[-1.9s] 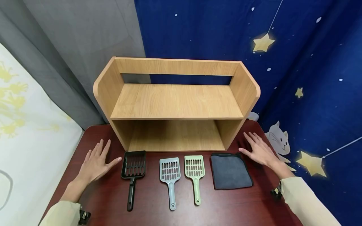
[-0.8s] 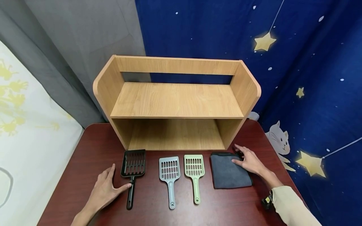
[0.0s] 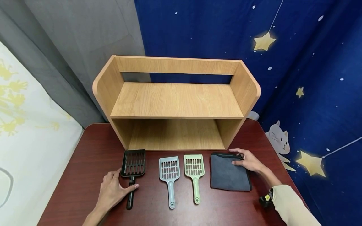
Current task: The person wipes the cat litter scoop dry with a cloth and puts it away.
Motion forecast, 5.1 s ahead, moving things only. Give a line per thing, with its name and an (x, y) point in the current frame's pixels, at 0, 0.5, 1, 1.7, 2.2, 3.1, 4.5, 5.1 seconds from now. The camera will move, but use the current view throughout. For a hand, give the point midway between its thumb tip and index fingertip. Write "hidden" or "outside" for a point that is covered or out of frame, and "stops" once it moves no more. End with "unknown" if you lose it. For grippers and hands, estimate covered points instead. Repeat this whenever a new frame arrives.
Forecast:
black litter scoop: (134, 170) (134, 171) (135, 169) (136, 169) (141, 165) (175, 157) (177, 158) (183, 158)
dark gray folded cloth: (230, 172) (231, 173) (232, 174) (231, 170) (226, 163) (203, 150) (198, 150) (206, 152)
left hand: (125, 178) (126, 178) (123, 180) (122, 180) (125, 175) (160, 163) (175, 158) (168, 160)
right hand: (228, 157) (231, 157) (234, 159) (236, 159) (233, 155) (201, 148) (182, 153) (202, 150)

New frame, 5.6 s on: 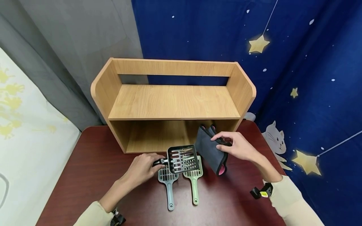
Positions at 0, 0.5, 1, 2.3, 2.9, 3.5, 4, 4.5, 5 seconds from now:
black litter scoop: (178, 160) (184, 165) (191, 168) (181, 164) (177, 153) (191, 151) (185, 153) (191, 151) (181, 152)
dark gray folded cloth: (212, 149) (200, 143) (184, 146) (203, 149) (208, 150) (191, 149) (205, 146) stops
left hand: (161, 162) (167, 165) (174, 168) (164, 165) (159, 159) (172, 157) (167, 157) (173, 157) (164, 157)
right hand: (211, 144) (202, 143) (187, 146) (204, 144) (215, 140) (202, 140) (215, 138) unknown

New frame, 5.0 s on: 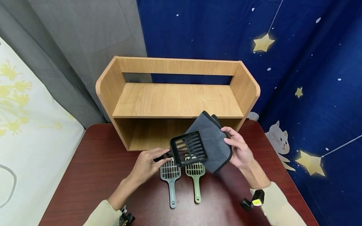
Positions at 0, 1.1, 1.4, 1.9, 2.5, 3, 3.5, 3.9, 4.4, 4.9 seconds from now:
black litter scoop: (184, 150) (175, 144) (179, 143) (178, 145) (181, 142) (180, 145) (175, 143) (161, 124) (148, 106) (141, 98)
dark gray folded cloth: (210, 143) (206, 148) (193, 157) (201, 152) (191, 161) (199, 156) (207, 153) (215, 155) (222, 155) (227, 158)
left hand: (167, 155) (160, 155) (166, 155) (165, 157) (168, 156) (165, 156) (158, 154) (145, 138) (135, 120) (130, 109)
right hand: (220, 136) (206, 150) (185, 164) (195, 155) (181, 168) (193, 160) (204, 152) (215, 150) (222, 149) (227, 152)

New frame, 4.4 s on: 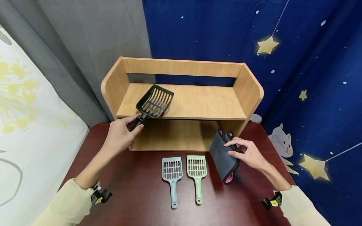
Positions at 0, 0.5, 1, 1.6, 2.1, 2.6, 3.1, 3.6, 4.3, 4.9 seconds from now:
black litter scoop: (152, 106) (145, 98) (142, 94) stops
dark gray folded cloth: (225, 156) (229, 160) (231, 162) (230, 162) stops
left hand: (138, 120) (133, 109) (130, 107) (136, 98) (134, 93) (127, 103) (137, 138) (156, 164) (168, 175) (161, 173)
right hand: (224, 150) (229, 154) (231, 156) (231, 157) (231, 159) stops

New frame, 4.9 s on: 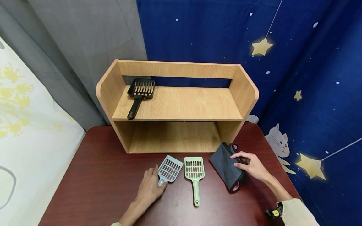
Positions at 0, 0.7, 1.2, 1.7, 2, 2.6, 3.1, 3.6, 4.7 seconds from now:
light blue litter scoop: (168, 173) (167, 172) (165, 170) (168, 167) (174, 165) (182, 164) (178, 165) (181, 163) (181, 162)
dark gray folded cloth: (228, 166) (228, 166) (227, 166) (225, 164) (216, 161) (202, 159) (196, 161) (198, 160) (205, 153)
left hand: (158, 175) (153, 179) (151, 176) (154, 172) (160, 170) (170, 167) (175, 166) (174, 166) (166, 165)
right hand: (230, 162) (229, 162) (230, 162) (226, 159) (216, 156) (190, 155) (181, 158) (184, 158) (203, 149)

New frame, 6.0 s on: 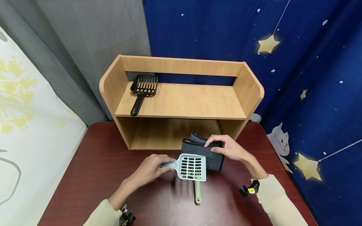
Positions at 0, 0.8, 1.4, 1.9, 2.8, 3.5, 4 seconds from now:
light blue litter scoop: (188, 166) (192, 167) (183, 159) (189, 155) (189, 153) (188, 152) (178, 150)
dark gray folded cloth: (204, 152) (197, 149) (215, 153) (208, 152) (206, 149) (207, 148) (215, 148)
left hand: (172, 167) (176, 167) (167, 163) (173, 159) (173, 159) (172, 158) (163, 157)
right hand: (204, 148) (198, 147) (218, 145) (214, 143) (214, 140) (215, 139) (224, 140)

